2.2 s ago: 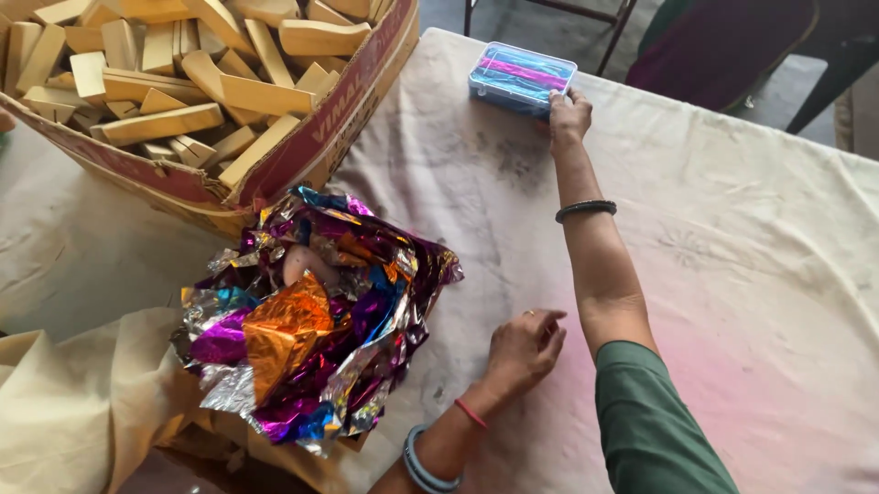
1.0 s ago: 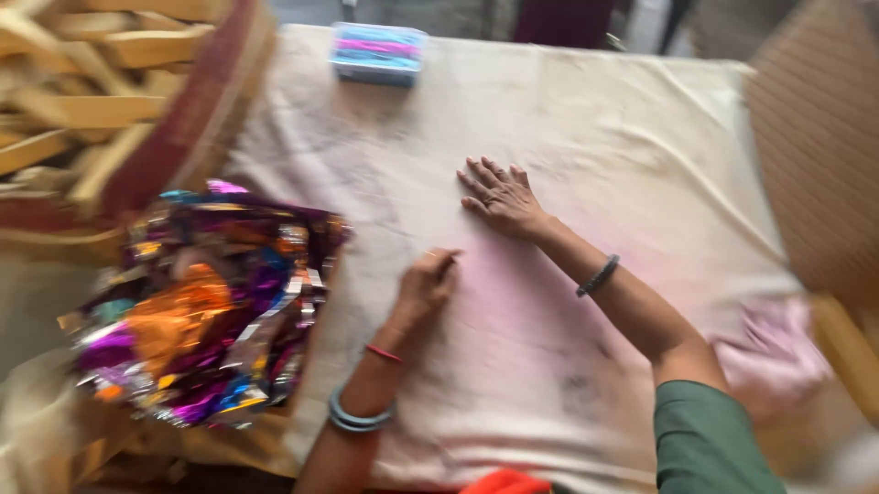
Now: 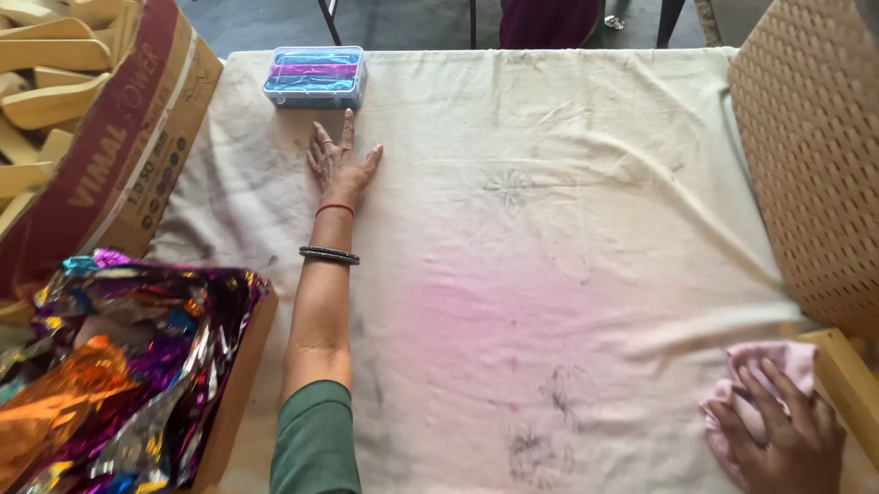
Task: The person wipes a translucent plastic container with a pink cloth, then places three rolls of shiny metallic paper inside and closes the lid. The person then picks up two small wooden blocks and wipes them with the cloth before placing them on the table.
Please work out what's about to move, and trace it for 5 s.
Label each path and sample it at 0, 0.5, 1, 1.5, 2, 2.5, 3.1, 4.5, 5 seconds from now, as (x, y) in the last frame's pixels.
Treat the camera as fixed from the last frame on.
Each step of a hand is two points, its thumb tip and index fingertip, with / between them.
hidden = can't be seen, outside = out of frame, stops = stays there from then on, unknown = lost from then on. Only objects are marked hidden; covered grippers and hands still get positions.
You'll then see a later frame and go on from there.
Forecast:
translucent plastic container with metallic paper rolls: (316, 77) (317, 57) (331, 64) (313, 88) stops
pink cloth: (762, 391) (741, 354) (753, 367) (716, 356) (847, 391) (604, 338) (565, 271) (566, 291) (530, 336)
small grooved wooden block: (838, 391) (838, 391) (838, 391) (838, 391) (803, 333) (564, 308) (542, 292) (529, 293) (495, 295)
small grooved wooden block: (852, 384) (852, 384) (852, 384) (852, 384) (802, 323) (566, 288) (545, 273) (535, 277) (514, 268)
left hand: (381, 145)/(346, 108) (367, 111)/(342, 83) (344, 93)/(309, 69) (511, 224)/(514, 186) (566, 372)/(584, 347) (527, 331)/(517, 260) (502, 300)/(498, 278) (496, 304)/(492, 282) (467, 274)/(512, 256)
right hand: (716, 422)/(720, 387) (705, 404)/(699, 370) (717, 411)/(714, 386) (711, 406)/(702, 375) (833, 378)/(870, 359) (591, 329)/(601, 298) (558, 278)/(560, 260) (557, 311)/(558, 275) (518, 327)/(509, 322)

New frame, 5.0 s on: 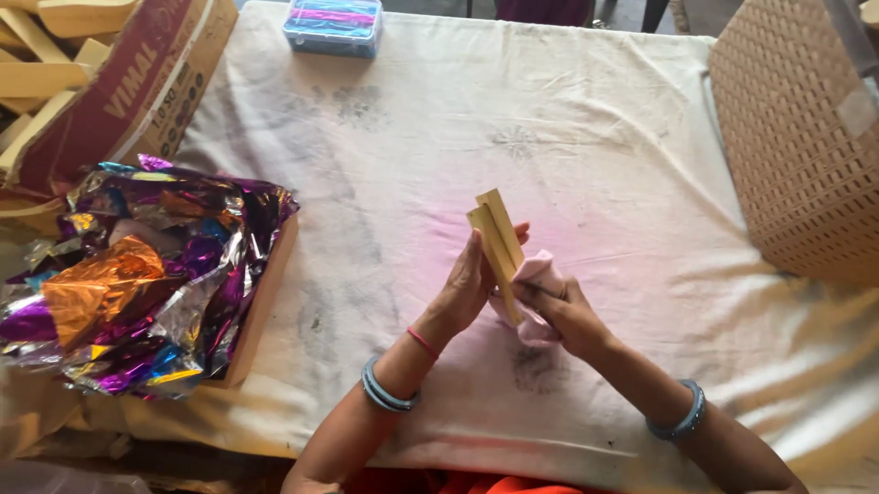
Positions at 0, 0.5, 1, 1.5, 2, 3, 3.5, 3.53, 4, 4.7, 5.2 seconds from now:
pink cloth: (536, 291) (556, 277) (458, 228) (532, 287) (534, 287) (525, 292) (508, 302) (508, 303) (537, 298) (473, 310) (490, 214)
small grooved wooden block: (493, 263) (473, 272) (479, 318) (466, 271) (492, 301) (487, 260) (472, 247) (473, 247) (462, 265) (445, 246) (477, 284)
small grooved wooden block: (505, 244) (491, 259) (489, 258) (486, 257) (510, 293) (509, 253) (483, 243) (483, 242) (478, 259) (459, 239) (491, 281)
left hand: (473, 233)/(513, 221) (445, 220)/(481, 234) (452, 224)/(480, 210) (464, 225)/(482, 206) (494, 262)/(535, 251) (511, 269)/(518, 257) (499, 249)/(480, 225) (502, 250)/(476, 225) (438, 222)/(474, 234) (438, 217)/(467, 218) (461, 222)/(499, 241)
right hand: (519, 289)/(509, 286) (527, 289)/(532, 253) (453, 260)/(453, 216) (525, 296)/(522, 285) (525, 293)/(529, 261) (510, 295)/(517, 255) (489, 320)/(505, 273) (491, 320)/(507, 273) (509, 309)/(523, 271) (472, 319)/(466, 267) (478, 235)/(484, 208)

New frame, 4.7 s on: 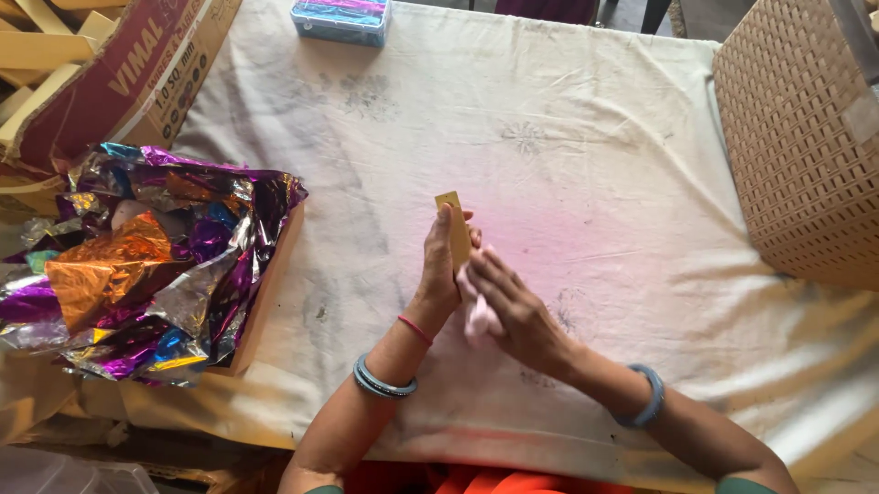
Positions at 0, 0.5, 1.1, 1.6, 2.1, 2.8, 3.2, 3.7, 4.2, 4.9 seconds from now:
pink cloth: (478, 305) (499, 210) (483, 310) (468, 285) (504, 306) (532, 288) (474, 251) (501, 235) (551, 206) (483, 281)
small grooved wooden block: (450, 240) (482, 280) (462, 254) (452, 231) (467, 260) (456, 254) (460, 226) (477, 266) (456, 238) (430, 231)
small grooved wooden block: (459, 236) (490, 280) (474, 247) (462, 226) (479, 255) (471, 255) (484, 205) (490, 273) (475, 254) (453, 229)
left hand: (445, 211)/(473, 214) (468, 217)/(505, 237) (433, 210)/(473, 203) (427, 208)/(465, 200) (433, 215)/(467, 198) (440, 210)/(475, 211) (435, 217)/(489, 217) (462, 225)/(497, 216) (478, 225)/(488, 225) (442, 209)/(448, 198)
right hand: (476, 314)/(474, 262) (485, 231)/(493, 203) (480, 334)/(468, 290) (467, 303)/(458, 260) (480, 309)/(478, 283) (509, 291)/(518, 264) (462, 262)/(464, 216) (484, 250)/(493, 194) (549, 185)/(547, 173) (470, 290)/(480, 230)

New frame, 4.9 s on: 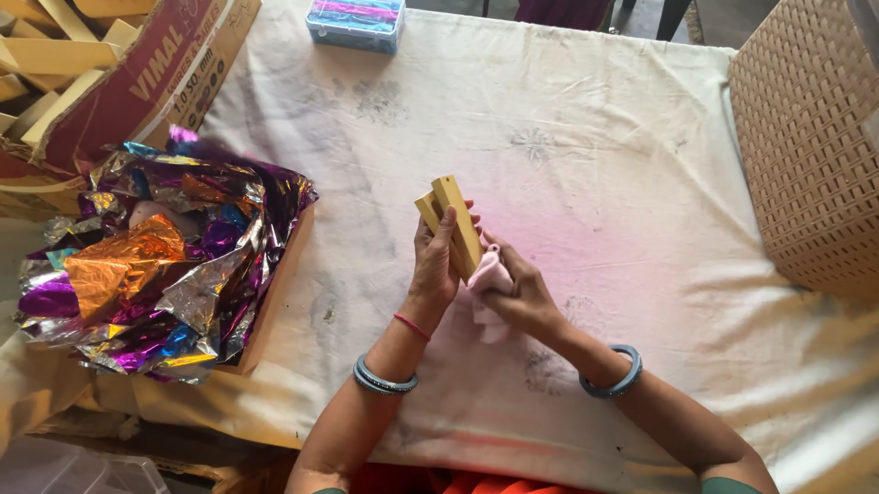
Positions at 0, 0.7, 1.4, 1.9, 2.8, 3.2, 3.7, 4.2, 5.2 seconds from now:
pink cloth: (489, 281) (641, 281) (468, 273) (489, 221) (482, 267) (452, 212) (480, 310) (481, 214) (498, 275)
small grooved wooden block: (437, 231) (479, 257) (471, 229) (474, 263) (472, 244) (469, 277) (455, 234) (464, 256) (462, 245)
small grooved wooden block: (460, 229) (612, 237) (622, 249) stops
left hand: (449, 208)/(456, 198) (463, 213)/(484, 217) (456, 213)/(474, 213) (465, 212)/(486, 200) (455, 215)/(478, 216) (458, 217)/(480, 206) (435, 199)/(457, 181) (462, 209)/(482, 191) (440, 204)/(474, 212)
right hand: (476, 290)/(487, 230) (629, 279)/(633, 258) (469, 280)/(476, 223) (483, 218)/(495, 206) (485, 258)/(495, 236) (451, 220)/(453, 183) (490, 324)/(480, 307) (489, 251)/(473, 223) (483, 292)/(483, 263)

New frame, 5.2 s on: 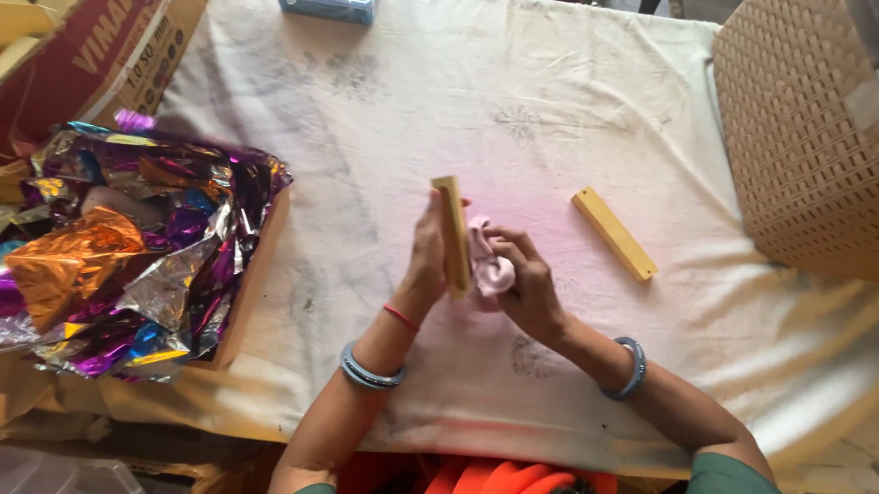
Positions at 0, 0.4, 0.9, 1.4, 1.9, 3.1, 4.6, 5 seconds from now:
pink cloth: (488, 266) (504, 246) (551, 221) (460, 282) (586, 215) (561, 235) (532, 241) (555, 219)
small grooved wooden block: (450, 236) (478, 292) (516, 247) (458, 222) (450, 194) (422, 224) stops
small grooved wooden block: (614, 235) (614, 235) (614, 235) (614, 235) hidden (527, 240) (513, 240) (520, 236)
left hand: (427, 193)/(462, 202) (469, 219)/(505, 218) (513, 244)/(527, 240) (439, 205)/(454, 191) (447, 211)/(448, 171) (509, 250)/(512, 220) (507, 260)/(506, 214) (513, 262)/(504, 228)
right hand: (473, 284)/(473, 254) (479, 262)/(490, 224) (536, 218)/(538, 212) (466, 300)/(450, 277) (575, 211)/(585, 196) (550, 246)/(558, 231) (525, 258)/(521, 233) (550, 239)/(553, 199)

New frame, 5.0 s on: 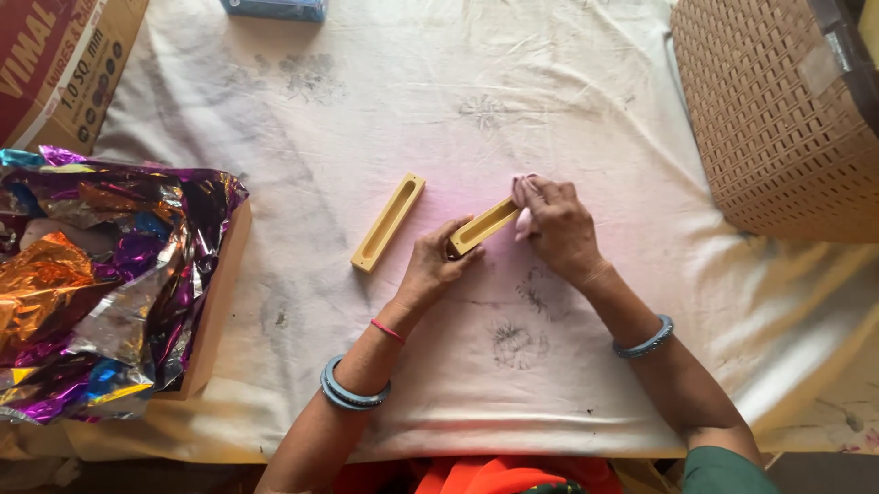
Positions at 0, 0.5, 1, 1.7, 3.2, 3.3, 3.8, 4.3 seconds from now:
pink cloth: (523, 203) (516, 222) (486, 272) (484, 241) (533, 207) (531, 213) (534, 230) (695, 241)
small grooved wooden block: (488, 225) (486, 223) (503, 221) (507, 208) (489, 222) (487, 218) (483, 220) (488, 240)
left hand: (485, 250)/(473, 217) (486, 247)/(472, 226) (469, 259)/(482, 205) (461, 222)/(475, 237) (487, 239)/(473, 214) (486, 239)/(471, 216) (482, 236)/(468, 214) (488, 245)/(487, 218)
right hand: (521, 223)/(519, 183) (509, 229)/(525, 214) (475, 277)/(472, 254) (472, 267)/(476, 213) (529, 205)/(535, 199) (511, 215)/(522, 200) (534, 217)/(542, 210) (511, 256)/(495, 213)

